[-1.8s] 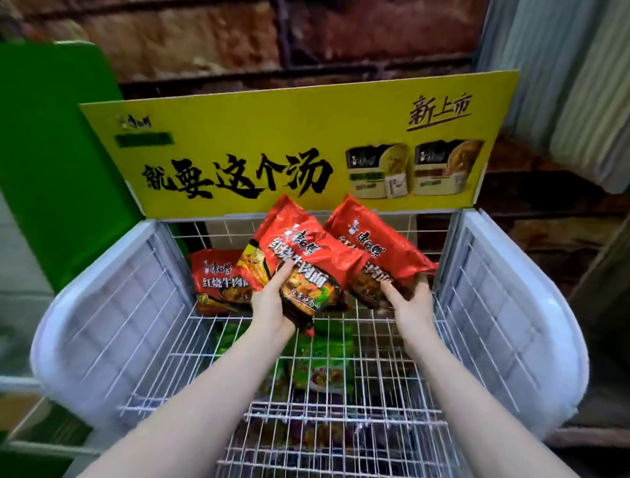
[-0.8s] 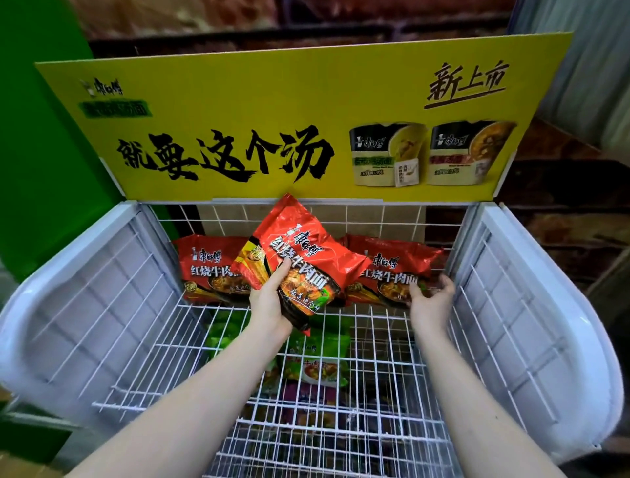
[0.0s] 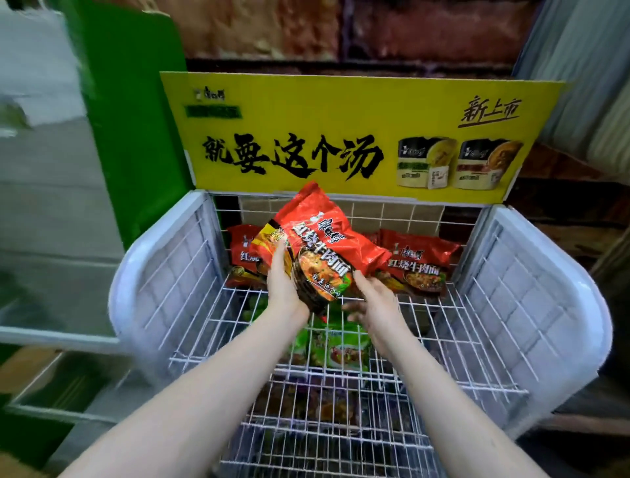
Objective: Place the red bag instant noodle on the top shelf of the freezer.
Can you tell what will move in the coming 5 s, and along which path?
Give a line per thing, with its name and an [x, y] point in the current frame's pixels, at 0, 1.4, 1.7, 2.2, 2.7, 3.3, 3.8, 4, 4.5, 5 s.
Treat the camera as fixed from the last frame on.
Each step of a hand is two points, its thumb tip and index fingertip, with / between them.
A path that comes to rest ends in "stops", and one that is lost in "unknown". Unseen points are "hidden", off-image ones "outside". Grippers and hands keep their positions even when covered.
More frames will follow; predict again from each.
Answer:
red instant noodle bag: [319, 245] [253, 266] [253, 267] [237, 271] [237, 271] hidden hidden hidden hidden hidden
left hand: [291, 233]/[306, 242] [224, 274]/[240, 298] [224, 276]/[237, 296] [200, 304]/[230, 312] [186, 411]/[222, 410] outside outside outside outside outside
right hand: [353, 272]/[346, 274] [282, 276]/[288, 263] [285, 276]/[290, 266] [250, 322]/[254, 310] [244, 446]/[245, 434] outside outside outside outside outside

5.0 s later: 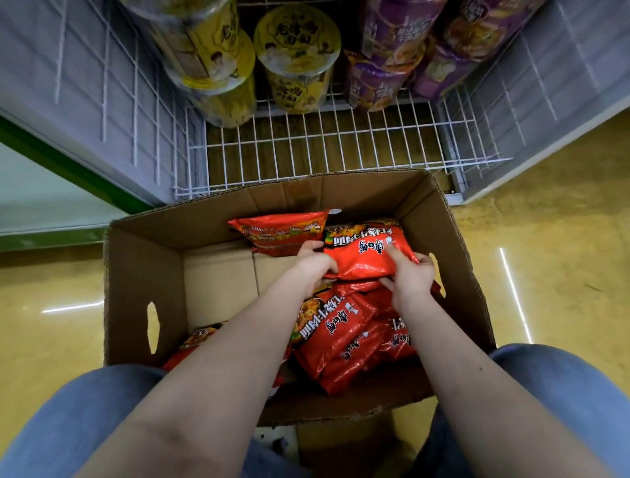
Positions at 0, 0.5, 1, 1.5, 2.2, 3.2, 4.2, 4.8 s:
red instant noodle bag: [366, 250] [365, 263] [287, 278] [242, 278] [276, 227] [312, 225] hidden hidden
red instant noodle bag: [280, 233] [280, 233] [280, 233] [296, 229] [343, 249] [362, 276] hidden hidden
left hand: [337, 271]/[328, 244] [357, 262]/[337, 224] [289, 255]/[278, 249] [244, 259]/[233, 247] [254, 209]/[269, 215] [286, 200]/[300, 208] unknown
right hand: [386, 243]/[401, 250] [389, 245]/[403, 250] [312, 248]/[320, 233] [312, 230]/[323, 196] [340, 231]/[355, 244] [358, 210]/[344, 207] unknown

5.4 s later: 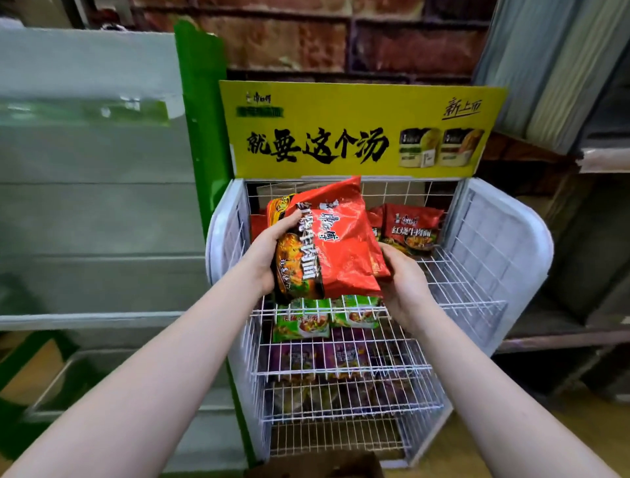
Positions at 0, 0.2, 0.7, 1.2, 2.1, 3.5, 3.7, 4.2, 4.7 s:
red instant noodle bag: [323, 242] [333, 235] [376, 214] [364, 216] [304, 202] [385, 198] [416, 190] [443, 198] [432, 225]
red instant noodle bag: [379, 258] [381, 246] [397, 227] [388, 233] [373, 211] hidden [350, 234] stops
left hand: [306, 216]/[316, 230] [313, 218]/[325, 230] [357, 205]/[360, 220] [350, 208]/[358, 220] [279, 199]/[293, 204] [344, 193]/[362, 199] [379, 185]/[374, 189] [413, 210]/[407, 202] [417, 231]/[405, 232]
right hand: [375, 249]/[358, 247] [370, 242]/[364, 232] [383, 226]/[375, 198] [377, 234]/[372, 218] [376, 216]/[382, 215] [395, 222]/[393, 220] [419, 216]/[418, 215] [450, 218]/[451, 214] [438, 236]/[439, 228]

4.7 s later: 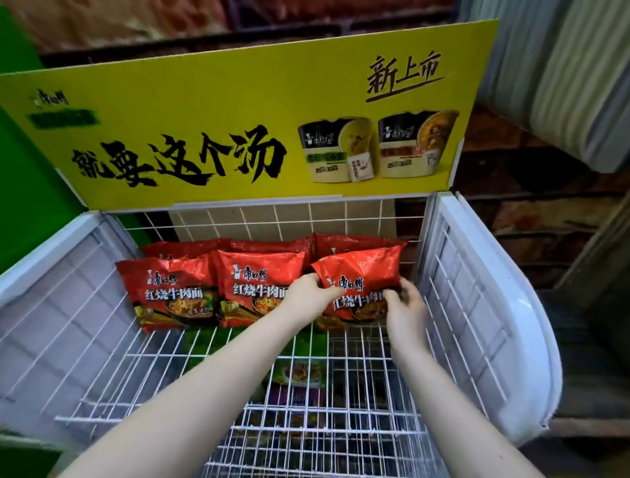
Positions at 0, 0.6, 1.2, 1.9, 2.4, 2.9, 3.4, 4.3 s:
red instant noodle bag: [356, 286] [359, 281] [350, 288] [338, 293] stops
left hand: [346, 285]/[336, 281] [348, 274]/[324, 265] [311, 297]/[300, 283] outside/[132, 470] outside outside outside outside
right hand: [388, 287]/[395, 271] [383, 289]/[395, 264] [359, 308]/[375, 286] outside/[191, 475] outside outside outside outside

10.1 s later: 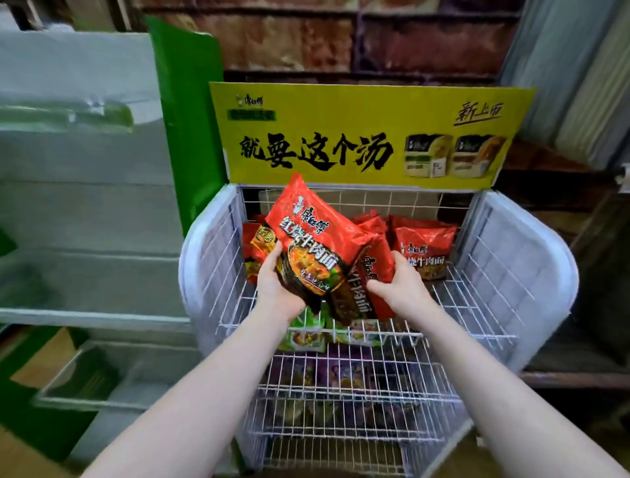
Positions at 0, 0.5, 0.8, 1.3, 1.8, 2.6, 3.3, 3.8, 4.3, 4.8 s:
red instant noodle bag: [309, 241] [331, 233] [349, 227] [358, 223] [355, 228] [305, 257] [276, 264] [276, 261] stops
red instant noodle bag: [362, 279] [413, 265] [423, 271] [424, 267] [425, 264] [431, 263] stops
left hand: [289, 238]/[309, 242] [316, 230]/[332, 234] [342, 221]/[354, 225] [354, 216]/[367, 220] [350, 222]/[363, 225] [303, 264]/[303, 274] [269, 267]/[266, 286] [260, 265]/[271, 271] [259, 316]/[279, 313] [273, 416]/[292, 412]
right hand: [366, 281]/[371, 258] [428, 261]/[428, 237] [446, 259]/[429, 241] [446, 251]/[430, 231] [436, 244]/[422, 227] [327, 268]/[334, 260] [305, 264]/[311, 255] [309, 258]/[311, 250] [294, 323]/[298, 313] [321, 440]/[324, 429]

